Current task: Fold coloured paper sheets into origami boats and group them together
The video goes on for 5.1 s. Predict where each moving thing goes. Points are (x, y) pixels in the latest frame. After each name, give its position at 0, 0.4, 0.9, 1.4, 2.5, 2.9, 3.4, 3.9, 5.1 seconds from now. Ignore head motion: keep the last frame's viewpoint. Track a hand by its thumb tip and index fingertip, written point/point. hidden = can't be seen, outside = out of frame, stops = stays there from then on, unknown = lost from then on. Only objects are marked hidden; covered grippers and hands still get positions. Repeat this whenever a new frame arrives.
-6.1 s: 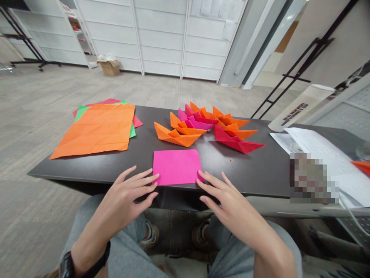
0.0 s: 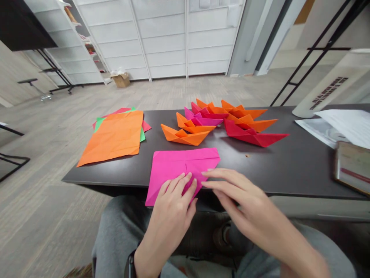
pink paper sheet: (180, 171) (182, 174) (186, 172) (186, 170) (186, 173) (186, 176) (186, 181) (184, 180) (188, 179)
left hand: (192, 196)/(199, 181) (163, 201)/(182, 195) (175, 178)/(174, 165) (182, 186)/(190, 176) (183, 186)/(181, 167) (172, 197)/(172, 175) (156, 188)/(162, 179) (146, 180)/(145, 173) (160, 189)/(169, 186)
right hand: (212, 191)/(197, 181) (199, 188)/(191, 177) (199, 188)/(190, 178) (199, 179)/(191, 176) (205, 177)/(188, 174) (215, 184)/(202, 168) (216, 192)/(207, 181) (216, 180)/(213, 172) (217, 185)/(209, 184)

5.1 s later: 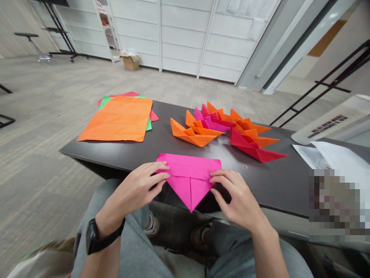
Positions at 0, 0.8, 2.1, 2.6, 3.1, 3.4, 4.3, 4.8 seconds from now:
pink paper sheet: (190, 177) (190, 174) (189, 174) (189, 176) (199, 188) (194, 175) stops
left hand: (161, 180)/(170, 179) (169, 189)/(185, 183) (171, 192)/(190, 188) (178, 185)/(186, 184) (191, 162)/(196, 163) (188, 158)/(191, 156) (186, 161)/(190, 158) (179, 187)/(190, 169)
right hand: (216, 188)/(209, 186) (205, 192)/(199, 184) (204, 190)/(189, 179) (206, 185)/(196, 180) (219, 174)/(210, 166) (213, 168)/(207, 164) (218, 176)/(206, 175) (206, 208)/(203, 176)

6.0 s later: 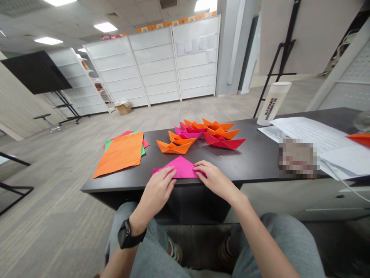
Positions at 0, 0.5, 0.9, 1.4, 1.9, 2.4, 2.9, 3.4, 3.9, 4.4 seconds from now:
left hand: (174, 182)/(177, 173) (181, 195)/(182, 174) (166, 192)/(166, 175) (174, 170)/(172, 163) (170, 172)/(169, 173) stops
right hand: (199, 171)/(192, 171) (191, 198)/(184, 175) (205, 195)/(196, 175) (204, 193)/(197, 175) (204, 173)/(199, 164) (204, 168)/(201, 161) (203, 177)/(196, 163) (206, 177)/(196, 164) (202, 169)/(205, 171) (203, 168)/(203, 170)

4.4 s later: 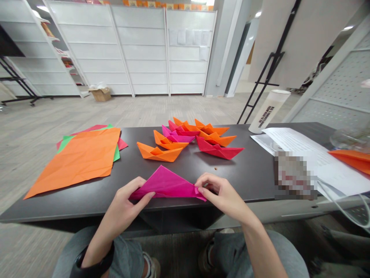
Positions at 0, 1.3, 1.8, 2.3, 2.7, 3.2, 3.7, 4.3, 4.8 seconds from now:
right hand: (197, 187)/(196, 189) (195, 185)/(196, 186) (205, 177)/(199, 182) (196, 185)/(196, 176) (200, 182)/(200, 183) (197, 190)/(196, 184) (198, 190)/(202, 189) (198, 189)/(197, 182) (198, 204)/(193, 190)

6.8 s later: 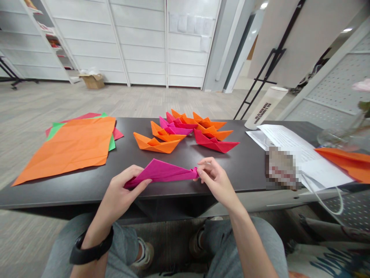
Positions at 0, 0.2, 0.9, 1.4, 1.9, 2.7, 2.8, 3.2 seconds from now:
pink paper sheet: (161, 171) (162, 173) (162, 178) (161, 176) (162, 173) (165, 171) (167, 170) (173, 161)
left hand: (150, 179)/(149, 177) (150, 180)/(149, 178) (149, 178)/(149, 181) (148, 177)/(147, 180) (149, 178)/(148, 181) (151, 180)/(150, 182) (150, 180)/(149, 182) (138, 169)/(132, 165)
right hand: (196, 169)/(197, 167) (196, 170)/(197, 170) (195, 171)/(194, 171) (192, 180)/(187, 177) (194, 174)/(191, 177) (191, 174)/(189, 174) (193, 172)/(191, 173) (196, 169)/(197, 168)

